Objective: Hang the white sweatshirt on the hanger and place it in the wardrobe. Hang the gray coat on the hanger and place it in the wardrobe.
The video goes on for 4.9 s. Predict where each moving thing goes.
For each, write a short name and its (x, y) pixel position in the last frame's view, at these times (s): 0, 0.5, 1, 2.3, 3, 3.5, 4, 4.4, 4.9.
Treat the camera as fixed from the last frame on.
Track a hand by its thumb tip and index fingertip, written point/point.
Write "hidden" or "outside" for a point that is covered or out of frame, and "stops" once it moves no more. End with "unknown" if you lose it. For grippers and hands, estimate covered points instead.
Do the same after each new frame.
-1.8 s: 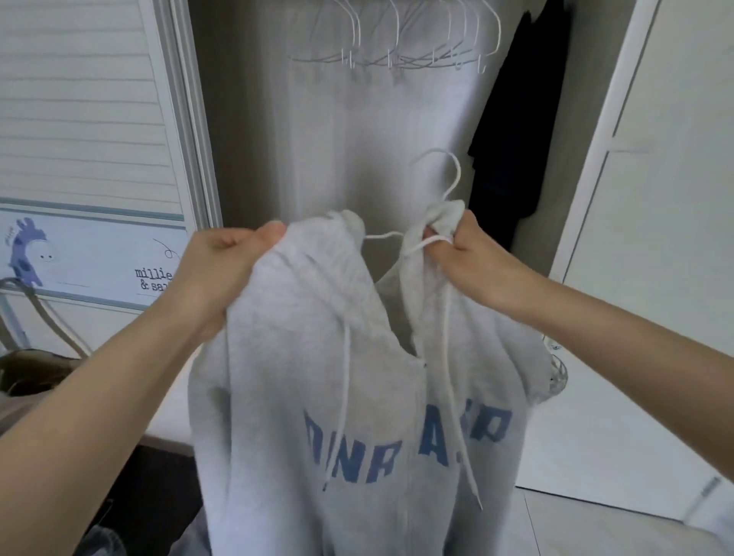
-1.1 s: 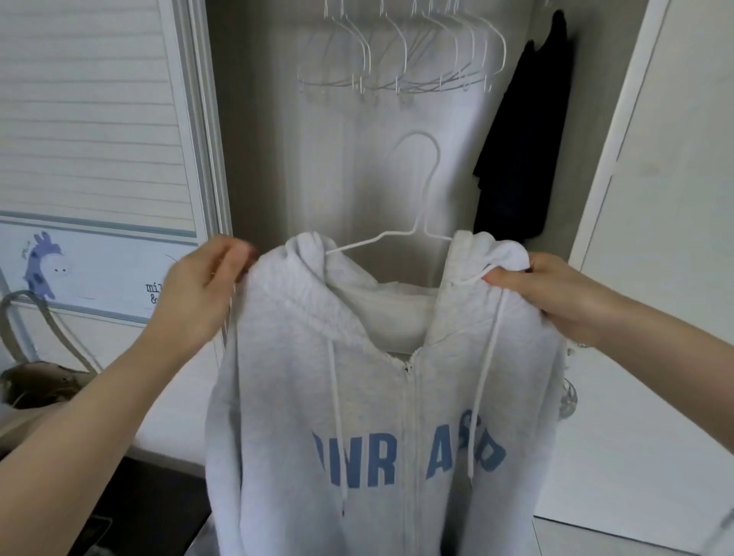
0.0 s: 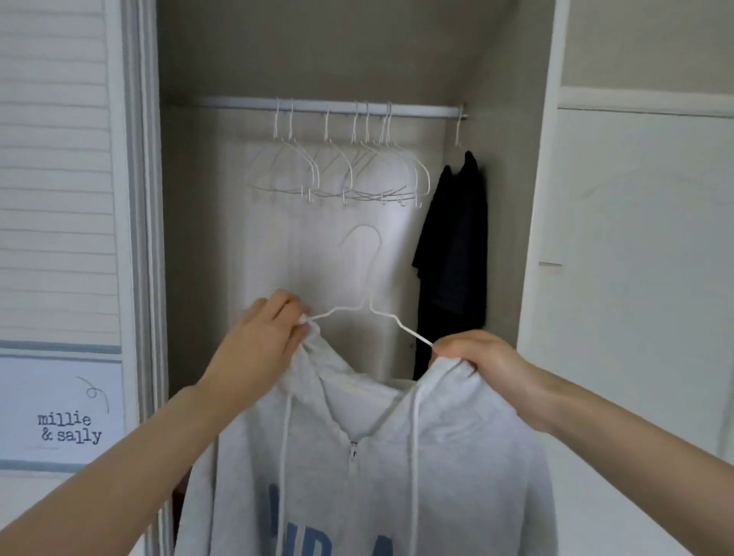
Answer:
white sweatshirt with blue letters: (373, 476) (411, 391) (412, 317) (418, 252) (421, 243) (422, 275) (414, 299) hidden hidden
white wire hanger: (368, 307) (402, 234) (418, 206) (419, 160) (428, 143) (421, 154) (403, 172) hidden hidden
left hand: (307, 325)/(304, 316) (405, 332)/(404, 310) (399, 339)/(411, 286) (438, 251)/(433, 256) (420, 227)/(415, 232) (413, 250)/(408, 251) (316, 343)/(323, 329) outside unknown
right hand: (427, 360)/(447, 374) (431, 258)/(437, 282) (433, 220)/(430, 235) (441, 163)/(445, 172) (434, 146)/(444, 149) (430, 156)/(448, 148) (353, 270)/(353, 261) (114, 507)/(110, 490) unknown

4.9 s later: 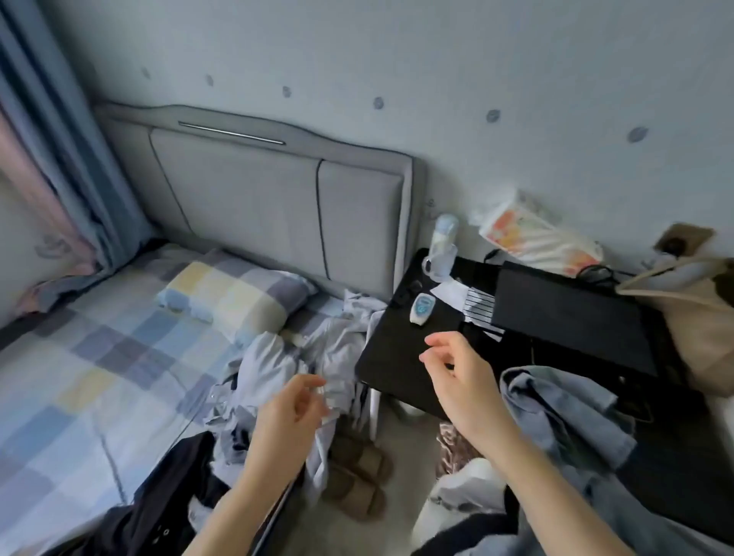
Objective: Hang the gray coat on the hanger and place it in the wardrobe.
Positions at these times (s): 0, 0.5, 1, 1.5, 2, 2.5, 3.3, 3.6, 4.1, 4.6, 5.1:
gray coat with dark collar: (262, 378) (262, 378) (249, 373) (251, 380) (227, 333) (189, 224) (267, 380) (389, 514) outside outside hidden
left hand: (317, 399)/(328, 388) (229, 372)/(234, 367) (238, 414)/(234, 414) (241, 400)/(242, 411) (206, 291)/(206, 293) (165, 136)/(163, 136) (219, 193)/(207, 189) (360, 301)/(320, 312) (636, 507)/(587, 500) outside outside
right hand: (426, 354)/(422, 345) (296, 334)/(297, 336) (271, 380)/(276, 383) (270, 377)/(268, 380) (253, 298)/(250, 296) (214, 165)/(216, 175) (343, 282)/(333, 308) (453, 331)/(440, 337) outside outside unknown

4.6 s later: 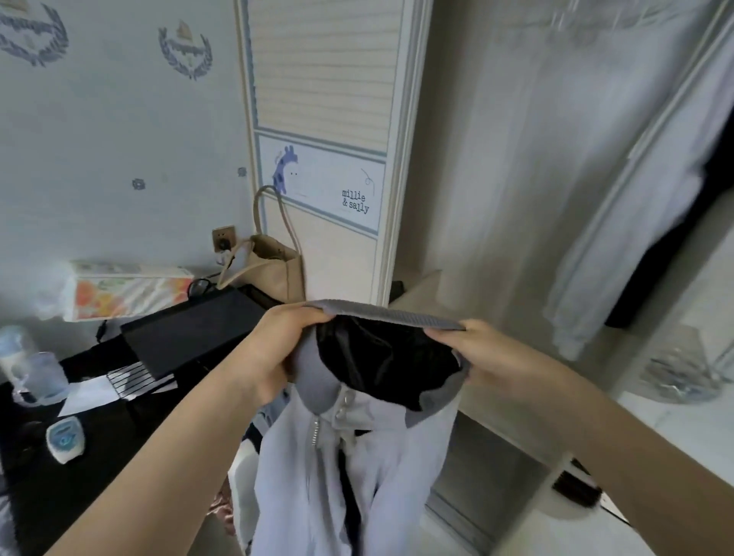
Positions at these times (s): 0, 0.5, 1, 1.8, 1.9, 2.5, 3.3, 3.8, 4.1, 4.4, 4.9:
gray coat with dark collar: (361, 447) (512, 409) (585, 376) (487, 207) (486, 198) (485, 166) (485, 156) (480, 198) (471, 222) (466, 237) (482, 233)
white wire hanger: hidden hidden hidden outside outside outside outside (656, 24) (610, 145) (594, 155) (549, 176)
left hand: (335, 316)/(346, 317) (449, 345)/(422, 342) (504, 260)/(516, 263) (515, 122)/(515, 133) (517, 116)/(519, 127) (503, 101)/(506, 115) (503, 101)/(506, 115) (504, 124)/(505, 137) (502, 147)/(499, 150) (492, 154)/(494, 162) (540, 159)/(531, 169)
right hand: (420, 332)/(418, 345) (552, 276)/(562, 283) (581, 283)/(615, 302) (587, 120)/(574, 126) (613, 60)/(598, 71) outside outside (643, 63)/(648, 61) (623, 129)/(611, 145) (612, 151)/(591, 157) (548, 173)/(551, 183)

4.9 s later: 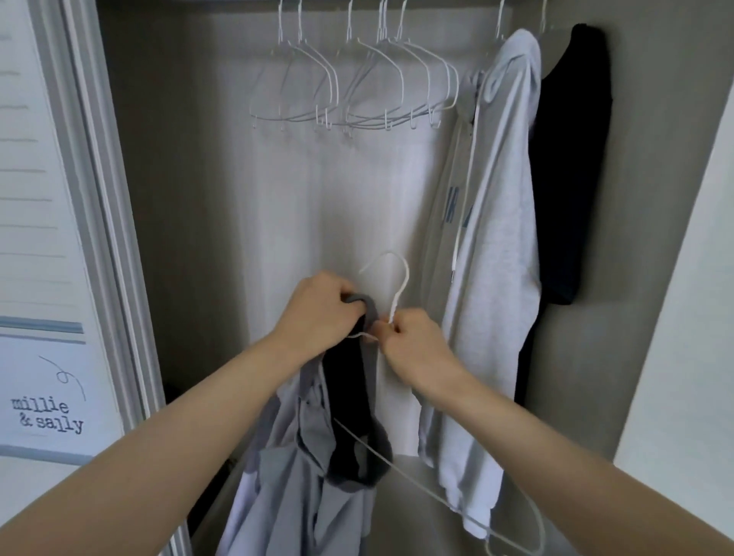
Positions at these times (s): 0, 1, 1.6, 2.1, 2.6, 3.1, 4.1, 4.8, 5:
gray coat with dark collar: (304, 459) (312, 408) (295, 427) (319, 455) (352, 465) (355, 466) (304, 424) (321, 413) (340, 404)
white wire hanger: (384, 344) (346, 207) (258, 259) (325, 308) (325, 309) (385, 294) (317, 230) (343, 227) (352, 218)
left hand: (358, 301)/(349, 318) (324, 229)/(291, 260) (232, 270)/(190, 316) (298, 308)/(242, 334) (294, 324)/(246, 353) (280, 308)/(259, 345) (183, 224)/(166, 278) (206, 219)/(190, 277) (256, 213)/(253, 270)
right hand: (376, 323)/(388, 346) (367, 388)/(375, 372) (446, 336)/(448, 337) (443, 261)/(430, 263) (422, 271)/(415, 280) (422, 262)/(424, 266) (421, 282)/(444, 310) (425, 260)/(411, 292) (438, 242)/(419, 271)

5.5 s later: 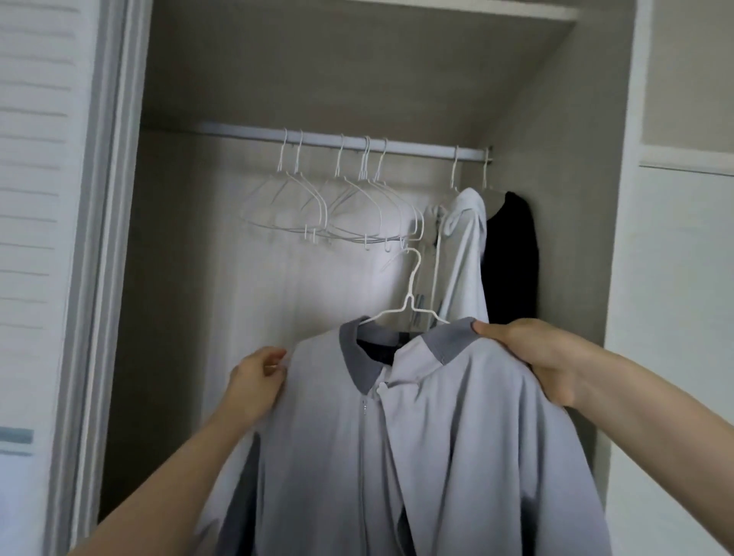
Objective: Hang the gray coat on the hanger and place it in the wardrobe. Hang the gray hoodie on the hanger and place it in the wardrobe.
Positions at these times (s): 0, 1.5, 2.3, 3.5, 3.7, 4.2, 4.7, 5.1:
gray coat with dark collar: (401, 453) (411, 295) (423, 339) (364, 497) stops
white wire hanger: (408, 308) (429, 149) (421, 188) hidden hidden hidden hidden hidden
left hand: (284, 369)/(288, 361) (411, 285)/(404, 268) (404, 328)/(408, 324) outside unknown
right hand: (469, 327)/(466, 350) (446, 157)/(452, 165) (425, 197)/(435, 200) outside unknown

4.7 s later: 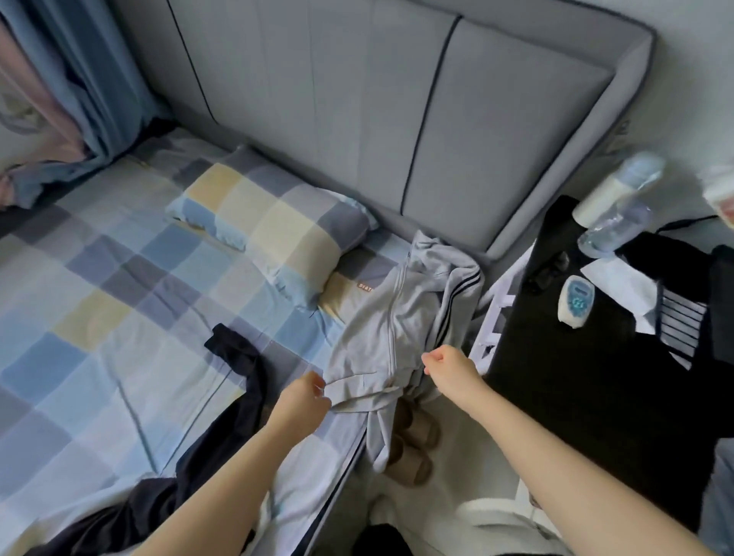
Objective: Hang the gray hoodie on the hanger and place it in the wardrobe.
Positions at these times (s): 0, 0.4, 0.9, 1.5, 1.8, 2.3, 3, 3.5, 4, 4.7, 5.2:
gray zip hoodie with striped sleeves: (401, 327) (397, 314) (408, 314) (381, 310) (333, 343) (278, 474) outside outside hidden hidden hidden
left hand: (323, 400)/(326, 389) (352, 333)/(342, 322) (371, 317)/(373, 311) (338, 313)/(359, 322) (300, 310)/(329, 322) (255, 520)/(206, 555) unknown
right hand: (426, 353)/(430, 376) (409, 283)/(414, 295) (424, 290)/(429, 289) (388, 262)/(390, 267) (349, 300)/(356, 314) (441, 523)/(416, 544) outside unknown

